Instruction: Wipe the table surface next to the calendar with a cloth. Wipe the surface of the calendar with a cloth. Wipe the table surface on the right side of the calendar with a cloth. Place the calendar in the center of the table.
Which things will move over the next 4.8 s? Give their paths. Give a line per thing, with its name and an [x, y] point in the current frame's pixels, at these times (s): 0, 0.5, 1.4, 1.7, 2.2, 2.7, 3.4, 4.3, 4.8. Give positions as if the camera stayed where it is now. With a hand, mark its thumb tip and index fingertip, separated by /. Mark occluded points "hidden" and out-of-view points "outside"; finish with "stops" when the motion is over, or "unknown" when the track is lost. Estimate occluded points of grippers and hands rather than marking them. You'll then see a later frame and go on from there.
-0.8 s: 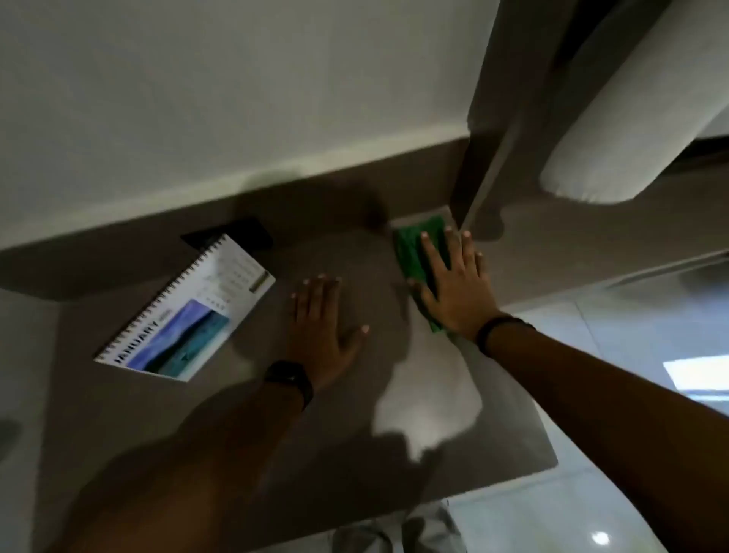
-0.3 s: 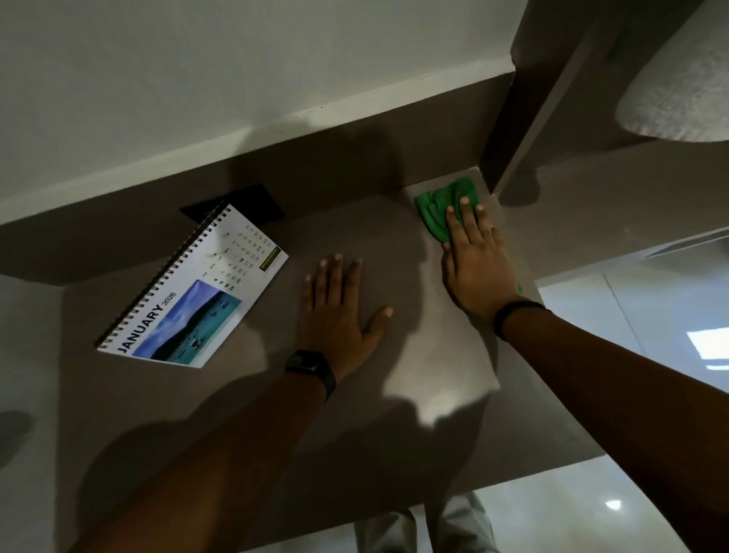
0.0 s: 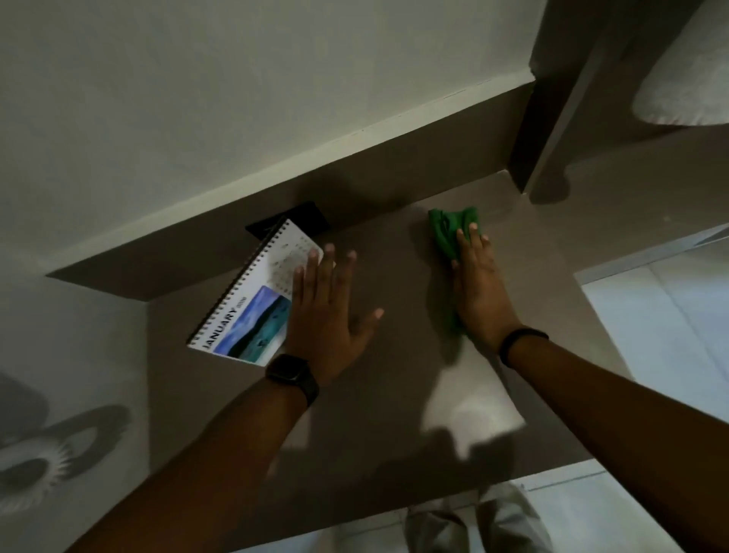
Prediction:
green cloth: [459, 257] [303, 272] [283, 296] [293, 275] [286, 296] [305, 283] [299, 281] [508, 235] [508, 247]
left hand: [378, 308]/[345, 252] [266, 305]/[237, 249] [262, 309]/[237, 249] [262, 308]/[236, 251] [262, 310]/[238, 251] [264, 310]/[237, 251] [267, 312]/[236, 251] [428, 291]/[396, 251] [274, 349]/[234, 361]
right hand: [456, 262]/[464, 230] [295, 288]/[306, 240] [275, 323]/[275, 270] [280, 300]/[287, 247] [279, 324]/[278, 273] [288, 294]/[309, 254] [285, 285]/[306, 251] [481, 243]/[497, 211] [361, 267]/[351, 237]

